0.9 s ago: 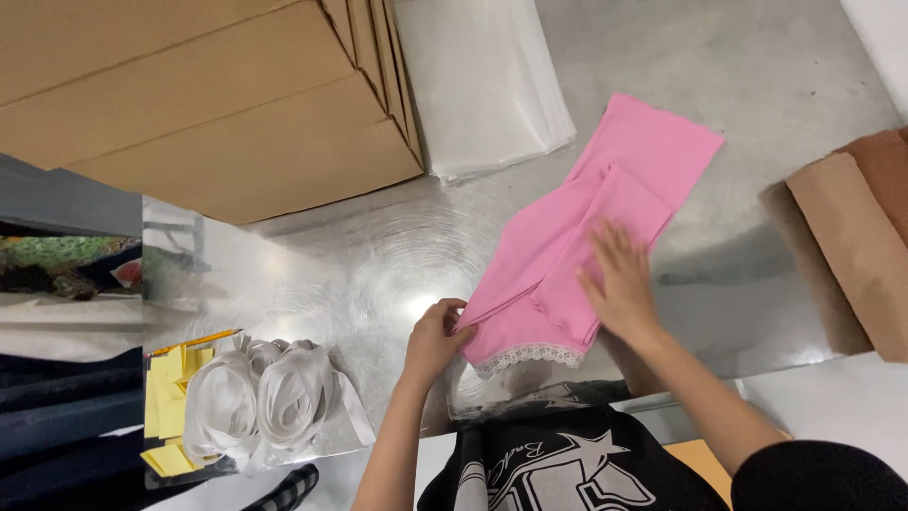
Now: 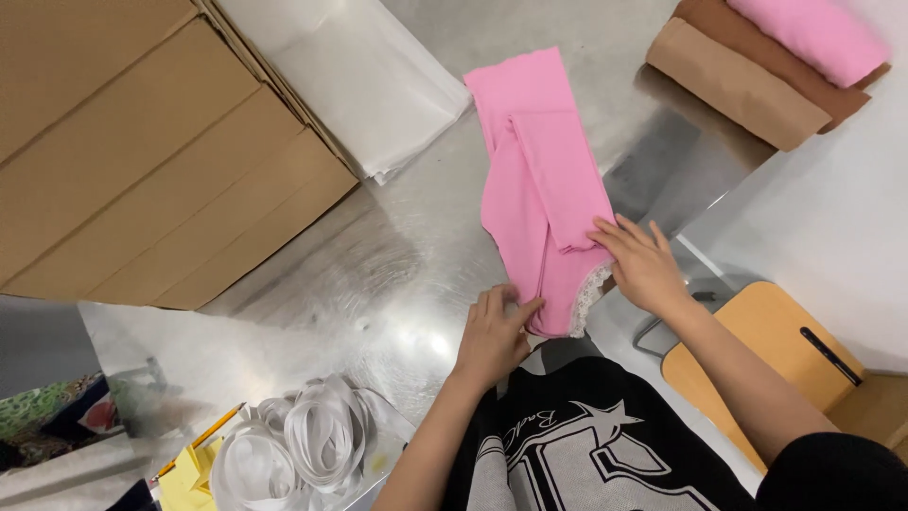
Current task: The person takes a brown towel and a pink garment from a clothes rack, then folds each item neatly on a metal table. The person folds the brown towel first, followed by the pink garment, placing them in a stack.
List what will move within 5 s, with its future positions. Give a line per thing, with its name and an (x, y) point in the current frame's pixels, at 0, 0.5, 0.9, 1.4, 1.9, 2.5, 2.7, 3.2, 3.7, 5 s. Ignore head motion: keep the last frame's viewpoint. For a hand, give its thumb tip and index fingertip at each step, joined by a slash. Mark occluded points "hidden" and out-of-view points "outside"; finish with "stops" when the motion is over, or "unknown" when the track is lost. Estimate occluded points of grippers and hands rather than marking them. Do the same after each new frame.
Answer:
pink lace-trimmed garment: (542, 196) (543, 191) (540, 157) (540, 147) (539, 148) (544, 158) (543, 156) (544, 154) (562, 172) (553, 179)
left hand: (522, 341)/(538, 302) (544, 309)/(543, 301) (526, 208)/(525, 205) (539, 231)/(535, 215) (517, 252)/(517, 227) (515, 231)/(504, 219) (507, 217)/(495, 210) (506, 208)/(506, 204) (532, 223)/(509, 214) (541, 227)/(529, 192)
right hand: (617, 267)/(591, 238) (600, 293)/(591, 242) (603, 229)/(604, 229) (592, 208)/(592, 188) (581, 239)/(578, 219) (583, 214)/(581, 209) (589, 194)/(590, 174) (553, 223)/(542, 197) (565, 211)/(563, 206) (565, 205)/(577, 197)

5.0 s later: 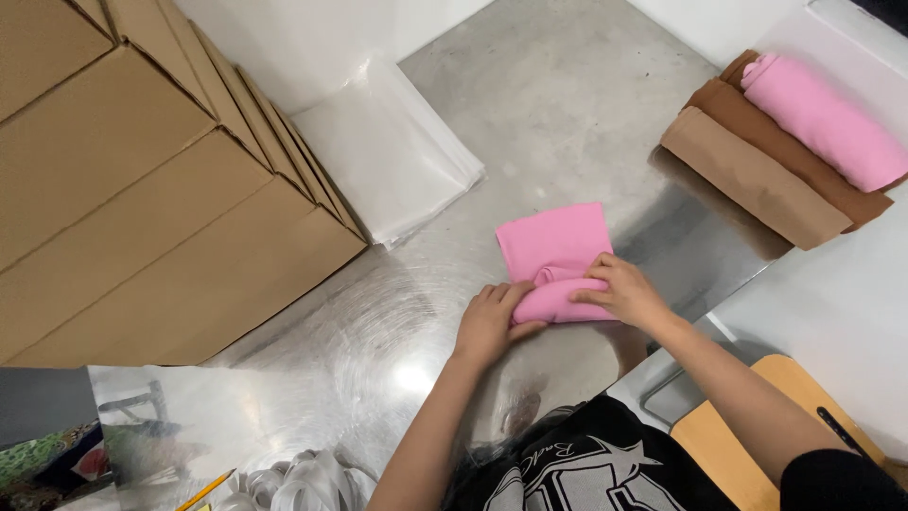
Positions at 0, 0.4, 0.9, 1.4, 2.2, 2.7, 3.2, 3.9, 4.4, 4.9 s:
pink lace-trimmed garment: (558, 273) (551, 267) (553, 287) (554, 279) (545, 298) (681, 222) (781, 123) (791, 107) (781, 126) (781, 126)
left hand: (543, 326)/(533, 286) (531, 303)/(524, 266) (513, 313)/(508, 280) (513, 275)/(508, 266) (556, 275)/(537, 282) (678, 209)/(669, 205) (780, 110)/(708, 131) (661, 135)/(650, 162) (540, 200)/(542, 200) (437, 437)/(443, 442)
right hand: (570, 297)/(583, 287) (556, 320)/(556, 273) (559, 302)/(562, 283) (547, 315)/(546, 266) (544, 288)/(549, 307) (704, 229)/(694, 217) (822, 127)/(820, 108) (754, 129)/(762, 94) (602, 151)/(584, 115) (519, 288)/(490, 256)

